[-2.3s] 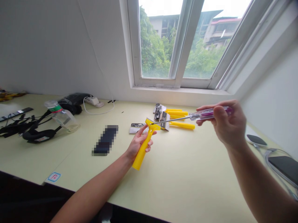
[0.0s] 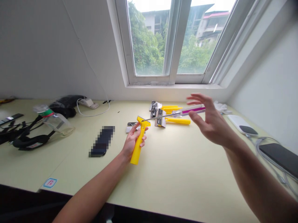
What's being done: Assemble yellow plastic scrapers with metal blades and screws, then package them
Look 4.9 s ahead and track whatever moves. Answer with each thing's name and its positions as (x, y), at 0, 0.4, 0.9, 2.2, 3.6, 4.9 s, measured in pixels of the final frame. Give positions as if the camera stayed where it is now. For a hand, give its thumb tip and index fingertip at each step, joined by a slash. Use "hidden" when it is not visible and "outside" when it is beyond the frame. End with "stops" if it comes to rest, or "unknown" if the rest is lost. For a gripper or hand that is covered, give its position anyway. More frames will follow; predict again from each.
screwdriver with clear purple handle: (178, 114) (178, 116) (178, 115) (176, 116) (172, 147) (169, 153)
yellow plastic scraper: (139, 139) (140, 140) (141, 141) (140, 141) (126, 131) (123, 129)
black and white packaging card: (132, 127) (132, 127) (132, 127) (132, 127) (132, 127) (146, 143)
left hand: (142, 129)/(141, 121) (142, 130)/(141, 122) (143, 130)/(142, 123) (145, 131)/(142, 123) (125, 124)/(120, 115) (123, 121)/(117, 118)
right hand: (189, 113)/(191, 99) (186, 114)/(189, 102) (190, 113)/(194, 99) (187, 119)/(186, 104) (183, 150)/(185, 147) (162, 142)/(159, 129)

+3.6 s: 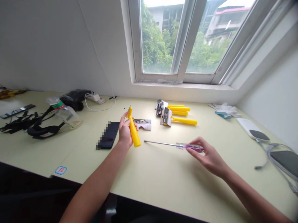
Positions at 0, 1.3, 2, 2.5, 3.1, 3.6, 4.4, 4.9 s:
screwdriver with clear purple handle: (178, 146) (174, 152) stops
yellow plastic scraper: (133, 127) (130, 125) (145, 128) (170, 154) (180, 115) (175, 108) hidden hidden
black and white packaging card: (142, 125) (153, 140) (156, 146) (165, 137) (169, 112) (164, 112) hidden hidden
bunch of packaged yellow scrapers: (174, 113) (174, 113) (174, 113) (174, 113) (174, 113) (174, 113) (169, 123) (164, 122)
left hand: (132, 120)/(127, 111) (131, 117)/(125, 114) (145, 123)/(144, 120) (156, 134)/(162, 129) (156, 131)/(158, 132) (172, 137)/(174, 138) (165, 128)/(170, 130) (162, 139)/(163, 124)
right hand: (189, 149)/(191, 147) (169, 140)/(166, 128) (162, 144)/(160, 139) (174, 137)/(174, 135) (174, 102)/(171, 99) (180, 106)/(181, 103) (172, 119)/(175, 115) unknown

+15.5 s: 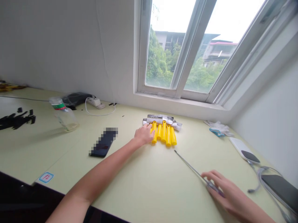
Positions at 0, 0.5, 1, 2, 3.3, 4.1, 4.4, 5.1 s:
screwdriver with clear purple handle: (204, 180) (207, 157) (225, 157) (213, 156) (209, 158) stops
yellow plastic scraper: (148, 131) (147, 129) (145, 128) (141, 127) (139, 129) (154, 145) (155, 144) (187, 143)
black and white packaging card: (149, 122) (148, 121) (147, 121) (144, 119) (142, 120) (160, 130) (158, 134) (137, 137)
packaged yellow scraper: (154, 131) (154, 131) (154, 131) (154, 131) (150, 130) (150, 127) stops
left hand: (153, 131)/(151, 129) (149, 130)/(148, 126) (148, 129)/(146, 125) (143, 131)/(142, 128) (143, 132)/(140, 127) (154, 141)/(148, 131) (153, 139)/(149, 129) (132, 136)/(134, 136)
right hand: (209, 186)/(200, 177) (205, 157)/(201, 152) (225, 156)/(221, 150) (212, 158)/(210, 151) (148, 141)/(144, 136) (172, 127)/(170, 130) (172, 127)/(169, 127) (195, 119)/(198, 115)

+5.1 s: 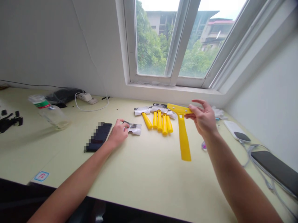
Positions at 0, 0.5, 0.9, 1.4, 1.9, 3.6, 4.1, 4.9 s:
screwdriver with clear purple handle: (205, 144) (205, 144) (205, 144) (205, 144) hidden hidden (168, 121) (169, 120)
yellow plastic scraper: (183, 130) (154, 143) (143, 144) (143, 146) (143, 150) (145, 150) stops
left hand: (127, 128)/(130, 127) (147, 135)/(156, 134) (147, 136)/(153, 138) (146, 151)/(153, 146) (147, 152)/(152, 153) (149, 153)/(154, 153) stops
right hand: (189, 105)/(192, 101) (161, 118)/(163, 116) (196, 132)/(199, 128) (205, 162)/(200, 149) unknown

